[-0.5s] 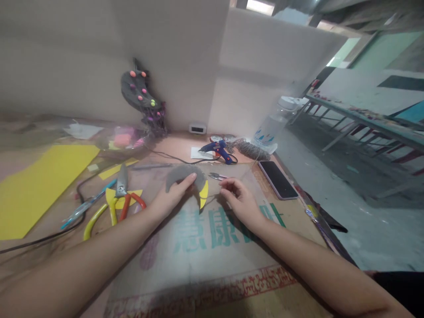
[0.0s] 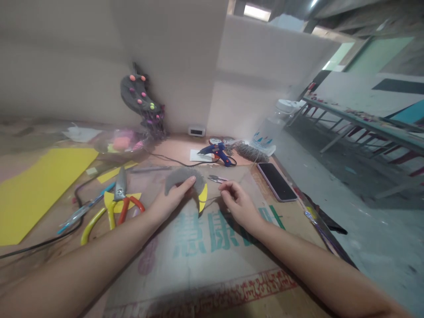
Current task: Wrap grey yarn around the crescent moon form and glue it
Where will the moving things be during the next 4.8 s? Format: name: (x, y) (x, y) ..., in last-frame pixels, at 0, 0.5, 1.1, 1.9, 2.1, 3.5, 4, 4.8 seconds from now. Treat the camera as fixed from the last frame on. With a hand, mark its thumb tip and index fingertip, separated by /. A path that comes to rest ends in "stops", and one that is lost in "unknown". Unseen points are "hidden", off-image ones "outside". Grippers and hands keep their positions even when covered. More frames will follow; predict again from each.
blue hot glue gun: (215, 151) (215, 151) (215, 151) (220, 151) (228, 148) (220, 199) stops
left hand: (195, 177)/(196, 181) (194, 177)/(194, 183) (195, 178)/(192, 187) (193, 175)/(190, 188) (191, 174)/(189, 186) (191, 175)/(193, 185) stops
right hand: (223, 192)/(220, 191) (222, 193)/(217, 191) (231, 177)/(228, 184) (217, 156)/(218, 155) (225, 158)/(221, 158) (216, 207)/(221, 207) stops

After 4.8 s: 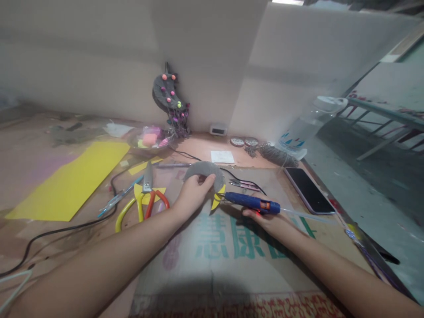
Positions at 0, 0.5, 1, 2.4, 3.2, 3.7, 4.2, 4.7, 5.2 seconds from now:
blue hot glue gun: (252, 203) (254, 199) (256, 197) (241, 148) (238, 150) stops
right hand: (242, 209)/(248, 211) (243, 206)/(244, 205) (245, 203)/(240, 191) (239, 154)/(240, 153) unknown

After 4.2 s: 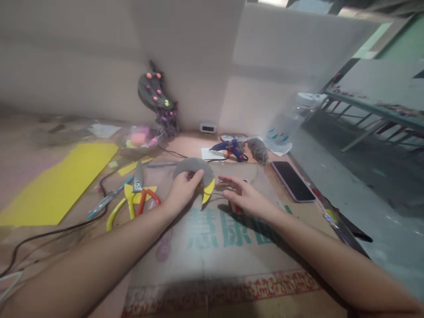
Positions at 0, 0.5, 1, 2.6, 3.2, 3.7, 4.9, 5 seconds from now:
yellow crescent moon wrapped in grey yarn: (198, 167) (198, 166) (198, 167) (200, 167) (201, 167) (205, 171) (216, 174) (217, 174)
left hand: (203, 170)/(204, 180) (203, 171)/(203, 182) (203, 170)/(201, 183) (204, 171)/(202, 184) (206, 172)/(203, 185) (211, 177)/(209, 187) (215, 184)/(212, 193) (216, 184)/(212, 191)
right hand: (223, 191)/(218, 177) (240, 185)/(239, 189) (283, 168)/(275, 165) unknown

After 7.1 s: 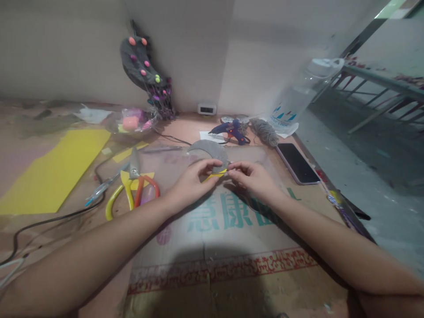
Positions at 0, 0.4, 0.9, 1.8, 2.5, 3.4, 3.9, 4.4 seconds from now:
yellow crescent moon wrapped in grey yarn: (213, 150) (215, 151) (217, 152) (217, 153) (214, 157) (206, 156) stops
left hand: (218, 177)/(221, 164) (220, 179)/(223, 168) (222, 182)/(226, 171) (217, 183)/(223, 172) (218, 167)/(209, 181) stops
right hand: (227, 173)/(227, 171) (228, 172)/(227, 167) (231, 167)/(234, 171) (231, 168)/(232, 172) (227, 171)/(228, 175) (220, 182)/(220, 173) (224, 177)/(225, 181) (237, 163)/(235, 158)

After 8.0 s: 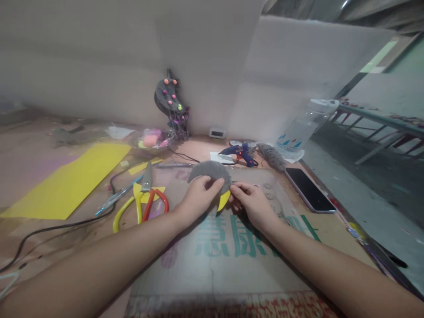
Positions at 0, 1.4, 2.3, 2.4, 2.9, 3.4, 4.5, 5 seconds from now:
right hand: (230, 186)/(230, 195) (233, 189)/(232, 196) (235, 189)/(233, 197) (238, 185)/(233, 192) (255, 175)/(250, 179) (238, 187)/(234, 186) (240, 185)/(235, 182) (244, 186)/(239, 184)

